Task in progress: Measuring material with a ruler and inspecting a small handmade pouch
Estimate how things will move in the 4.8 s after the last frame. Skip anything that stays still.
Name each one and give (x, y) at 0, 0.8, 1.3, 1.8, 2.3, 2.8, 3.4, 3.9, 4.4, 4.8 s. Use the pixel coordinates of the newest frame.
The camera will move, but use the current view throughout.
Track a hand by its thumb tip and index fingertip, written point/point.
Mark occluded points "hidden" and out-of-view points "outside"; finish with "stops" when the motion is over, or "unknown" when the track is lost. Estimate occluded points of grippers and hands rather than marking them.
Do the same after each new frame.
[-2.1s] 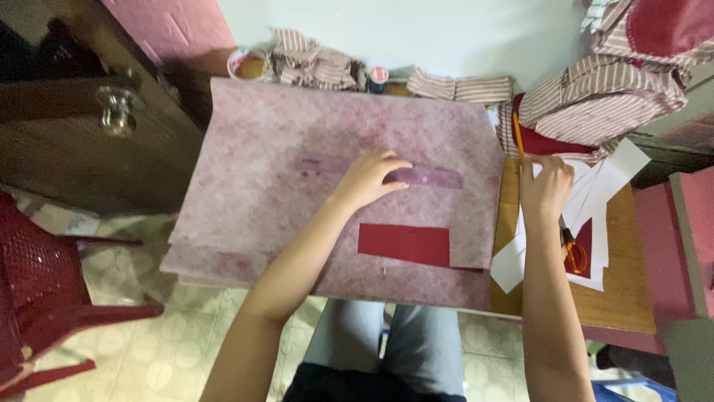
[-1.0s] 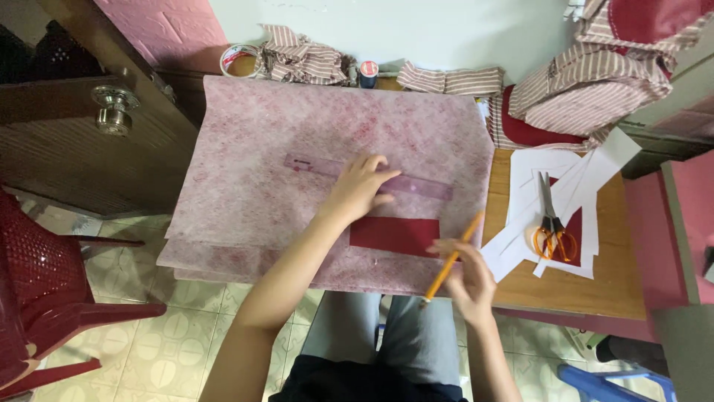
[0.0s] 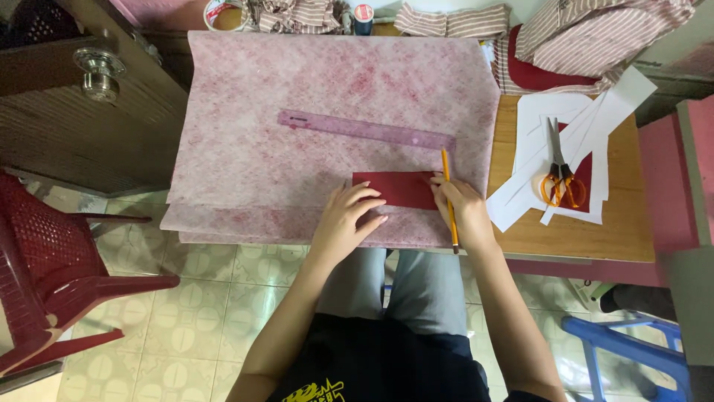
orange pencil: (450, 199) (455, 196) (450, 216) (450, 226) (452, 238) (455, 251) (465, 255) (485, 273) (492, 268) (481, 265)
folded pink and red material sheet: (332, 137) (332, 137) (332, 137) (332, 137) (332, 137) (336, 137) (343, 139) stops
left hand: (383, 219)/(385, 205) (378, 213)/(384, 205) (388, 231)/(389, 220) (384, 250)/(388, 232) (386, 248)/(388, 234) (381, 241)/(385, 236) (392, 245)/(393, 239) (355, 305)/(357, 296) outside (312, 214)/(312, 198)
right hand: (433, 189)/(438, 197) (437, 189)/(444, 200) (424, 216)/(437, 215) (415, 249)/(435, 224) (421, 243)/(438, 238) (423, 245)/(442, 253) (432, 240)/(448, 254) (456, 255)/(474, 268) (467, 250)/(479, 264) (461, 255)/(473, 267)

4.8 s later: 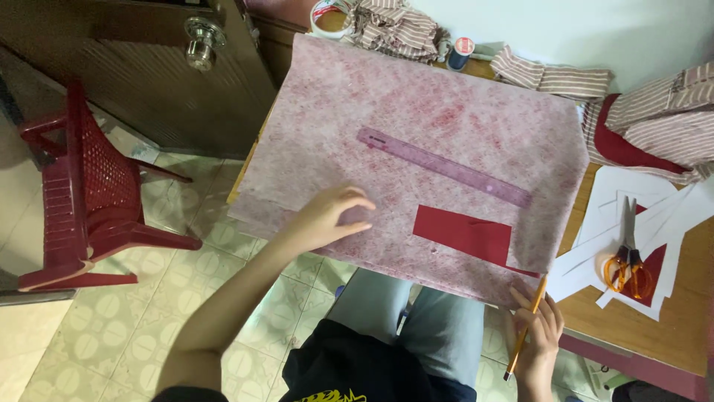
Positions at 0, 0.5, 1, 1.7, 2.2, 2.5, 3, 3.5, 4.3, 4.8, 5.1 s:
orange pencil: (525, 326) (531, 329) (543, 347) (642, 292) (644, 287) (654, 293) (666, 300) (637, 294) (618, 265) (606, 264) (608, 271)
clear purple ruler: (443, 168) (447, 167) (452, 158) (453, 158) (455, 159) (453, 160) (453, 161) (466, 186) (612, 227) (602, 239) (613, 247)
orange-handled scissors: (628, 255) (628, 255) (628, 255) (631, 254) (631, 256) (639, 259) (654, 265) stops
left hand: (368, 228)/(373, 212) (407, 159)/(411, 143) (404, 160)/(407, 144) (406, 160)/(407, 144) (405, 161)/(405, 145) (405, 161)/(406, 145) (406, 160)/(406, 144) (414, 166)/(420, 157) (452, 146)/(461, 137) (455, 155)/(463, 149) (459, 153)/(466, 148)
right hand: (505, 309)/(516, 326) (520, 315)/(517, 325) (517, 322)/(527, 347) (613, 268)/(641, 270) (619, 270)/(633, 280) (627, 278)/(644, 287) (641, 291)/(656, 284) (663, 282)/(683, 259) (594, 256)/(614, 259) (592, 254)/(604, 259) (593, 245)/(601, 256)

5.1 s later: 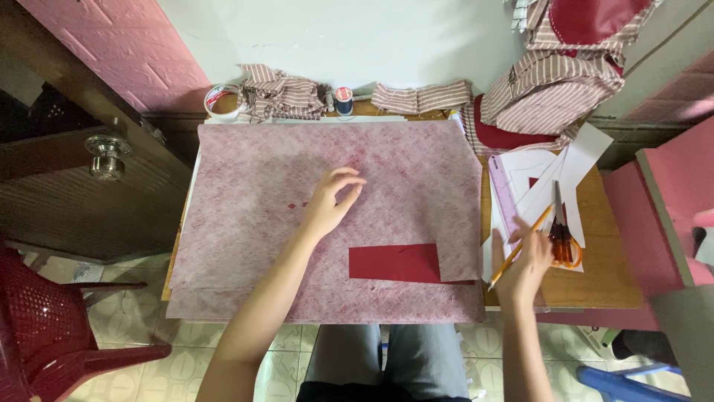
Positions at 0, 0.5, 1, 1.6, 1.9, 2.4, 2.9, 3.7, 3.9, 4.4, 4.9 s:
orange pencil: (520, 248) (521, 270) (524, 268) (522, 267) (522, 264) (455, 171) (469, 172) (469, 175) (462, 180) stops
striped pouch with red heart: (586, 22) outside outside (350, 122) (330, 151) (386, 147) (402, 150) (403, 148) (400, 139) stops
left hand: (360, 189)/(365, 182) outside outside (431, 88)/(399, 90) (385, 86)/(376, 92) (348, 128)/(348, 129) (349, 134)/(342, 113) (363, 166)/(350, 131) (368, 161)/(353, 130) (367, 162)/(355, 135) (366, 155)/(352, 127)
right hand: (501, 229)/(509, 237) (510, 253)/(509, 261) (513, 251)/(512, 265) (512, 249)/(506, 260) (512, 245)/(510, 255) (419, 173)/(448, 167) (439, 168)/(465, 169) (439, 169)/(465, 170) (429, 174)/(454, 171) stops

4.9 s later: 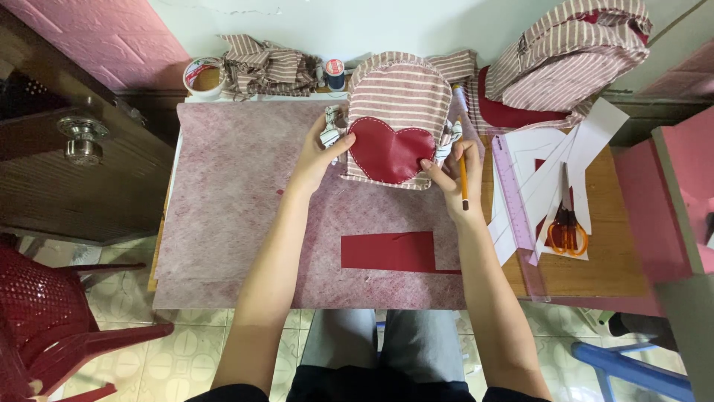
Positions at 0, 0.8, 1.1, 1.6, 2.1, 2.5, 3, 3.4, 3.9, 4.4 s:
orange pencil: (463, 168) (467, 162) (471, 165) (480, 168) (473, 180) (476, 178) (477, 177) (475, 177) (471, 185) (479, 178)
striped pouch with red heart: (396, 122) (393, 141) (396, 139) (398, 138) (411, 128) (429, 124) (420, 122) (409, 127) (410, 130) (431, 178)
left hand: (358, 139)/(344, 107) (362, 150)/(351, 110) (366, 145)/(348, 99) (361, 141)/(345, 111) (308, 125)/(330, 95) (331, 135)/(353, 125) (356, 143)/(350, 123) (366, 174)/(347, 115) (356, 144)/(346, 110) (351, 163)/(361, 135)
right hand: (424, 162)/(455, 158) (430, 175)/(467, 161) (432, 165)/(458, 170) (432, 166)/(466, 171) (428, 168)/(465, 153) (449, 157)/(466, 137) (457, 147)/(465, 156) (449, 151)/(453, 162) (432, 168)/(456, 136) (441, 166)/(461, 138)

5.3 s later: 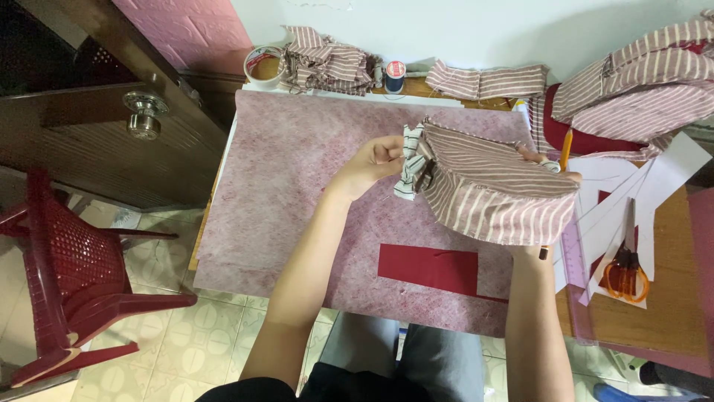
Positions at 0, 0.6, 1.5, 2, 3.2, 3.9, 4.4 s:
orange pencil: (557, 190) (562, 166) (555, 161) (539, 204) (521, 197) (503, 204) (501, 211)
striped pouch with red heart: (496, 188) (492, 195) (491, 201) (489, 161) (427, 160) (409, 173) (416, 176)
left hand: (407, 163)/(415, 147) (395, 161)/(410, 161) (406, 182)/(412, 171) (382, 136)/(401, 129) (392, 145)/(387, 129) (395, 131)/(397, 139) (413, 139)/(412, 145)
right hand: (528, 179)/(546, 177) (547, 172)/(555, 185) (533, 184)/(543, 182) (502, 187)/(533, 181) (488, 202)/(514, 197) (445, 229)/(491, 209) (467, 217)/(499, 215)

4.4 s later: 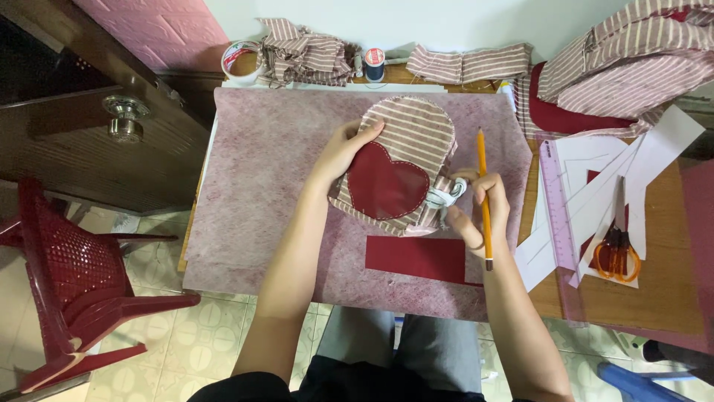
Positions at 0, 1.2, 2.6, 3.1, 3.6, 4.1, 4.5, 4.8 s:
orange pencil: (484, 198) (487, 192) (513, 194) (526, 201) (504, 188) (516, 190) (502, 187) (506, 189)
striped pouch with red heart: (397, 166) (401, 146) (418, 151) (417, 157) (405, 171) (410, 178) (397, 171) (399, 174)
left hand: (390, 129)/(391, 134) (390, 117)/(383, 122) (391, 125)/(385, 102) (383, 144)/(368, 103) (370, 156)/(358, 134) (370, 168)/(365, 144) (359, 157)/(352, 131) (363, 159)/(353, 136)
right hand: (451, 205)/(483, 202) (460, 184)/(476, 191) (488, 191)/(499, 199) (512, 193)/(500, 170) (444, 198)/(491, 189) (464, 198)/(509, 190) (442, 201)/(491, 186) (459, 199)/(499, 192)

